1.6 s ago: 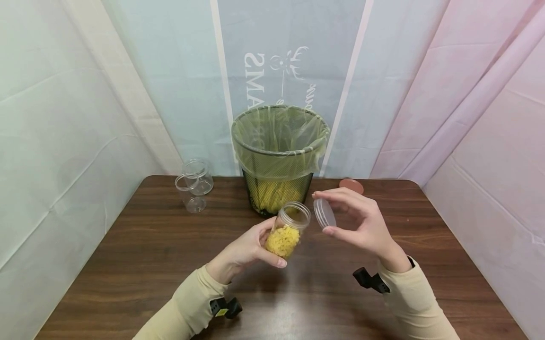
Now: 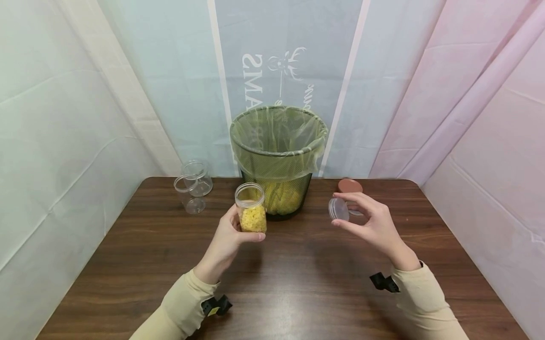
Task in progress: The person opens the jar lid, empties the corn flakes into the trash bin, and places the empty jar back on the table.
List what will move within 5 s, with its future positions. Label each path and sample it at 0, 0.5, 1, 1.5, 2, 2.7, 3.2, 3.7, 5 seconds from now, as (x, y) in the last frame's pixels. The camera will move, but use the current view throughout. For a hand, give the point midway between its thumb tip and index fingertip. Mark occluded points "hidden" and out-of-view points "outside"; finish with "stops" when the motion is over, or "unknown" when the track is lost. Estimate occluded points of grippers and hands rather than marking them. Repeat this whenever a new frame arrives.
small clear plastic jar: (251, 209) (245, 207) (241, 207) (239, 207) stops
clear round plastic lid: (339, 211) (342, 212) (346, 213) (349, 216) (356, 216) (359, 217) (359, 220) stops
left hand: (263, 221) (257, 220) (253, 221) (251, 219) stops
right hand: (341, 212) (344, 213) (348, 214) (351, 216) (356, 216) (359, 217) (359, 222) (361, 225) (361, 218)

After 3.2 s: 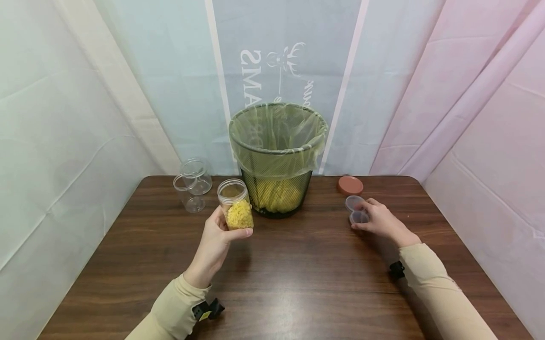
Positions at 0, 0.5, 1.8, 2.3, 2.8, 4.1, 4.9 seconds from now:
small clear plastic jar: (236, 205) (236, 205) (236, 205) (234, 199) (235, 194) (236, 178) (237, 155)
left hand: (249, 216) (249, 216) (249, 217) (248, 210) (249, 204) (250, 189) (250, 167)
right hand: (360, 219) (362, 223) (362, 216) (360, 202) (358, 170) (326, 137) (325, 137)

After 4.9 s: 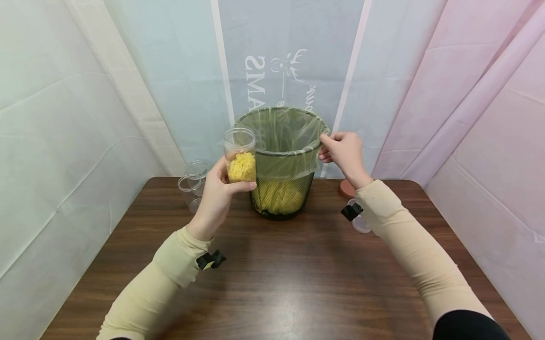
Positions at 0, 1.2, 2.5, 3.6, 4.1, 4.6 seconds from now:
small clear plastic jar: (241, 157) (244, 129) (250, 124) (248, 128) stops
left hand: (253, 168) (245, 141) (238, 125) (238, 127) (239, 128) (239, 124)

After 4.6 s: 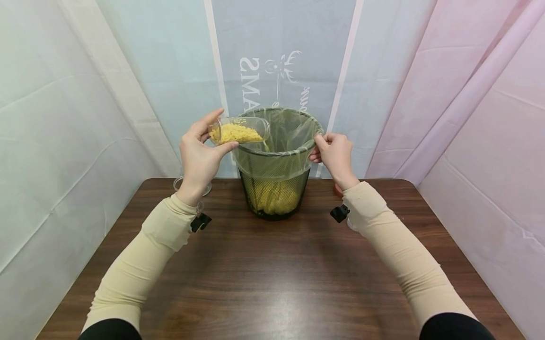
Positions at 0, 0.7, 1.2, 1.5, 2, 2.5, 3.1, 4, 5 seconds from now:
left hand: (233, 125) (231, 121) (229, 120) (229, 119) (230, 121) (231, 121) (230, 121) (229, 113) (236, 103)

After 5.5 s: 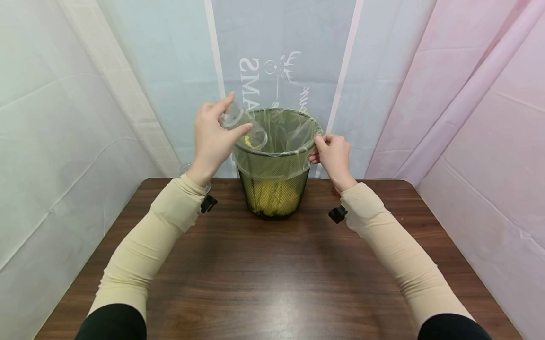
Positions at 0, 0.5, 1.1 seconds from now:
left hand: (244, 107) (253, 115) (247, 101)

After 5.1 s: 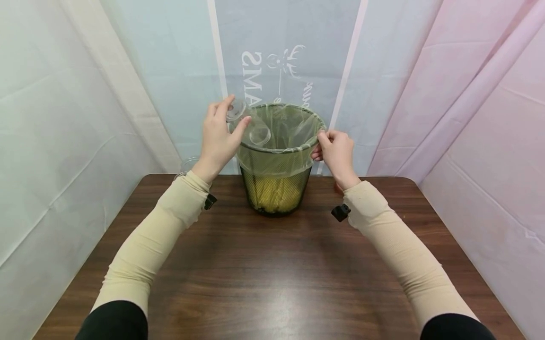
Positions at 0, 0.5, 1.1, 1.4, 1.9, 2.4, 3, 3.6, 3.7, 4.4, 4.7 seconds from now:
small clear plastic jar: (249, 122) (249, 120) (250, 121) (250, 122) (251, 121) (250, 120) (243, 119) (235, 122) (235, 122) (225, 128) (218, 135)
left hand: (245, 104) (243, 103) (240, 106) (242, 110) (240, 117) (238, 123) (235, 131) (234, 133) (233, 136) (228, 143) (224, 147)
right hand: (323, 137) (323, 137) (323, 137) (323, 138) (328, 136) (334, 140) (337, 149) (336, 164) (335, 168) (329, 189) (327, 197)

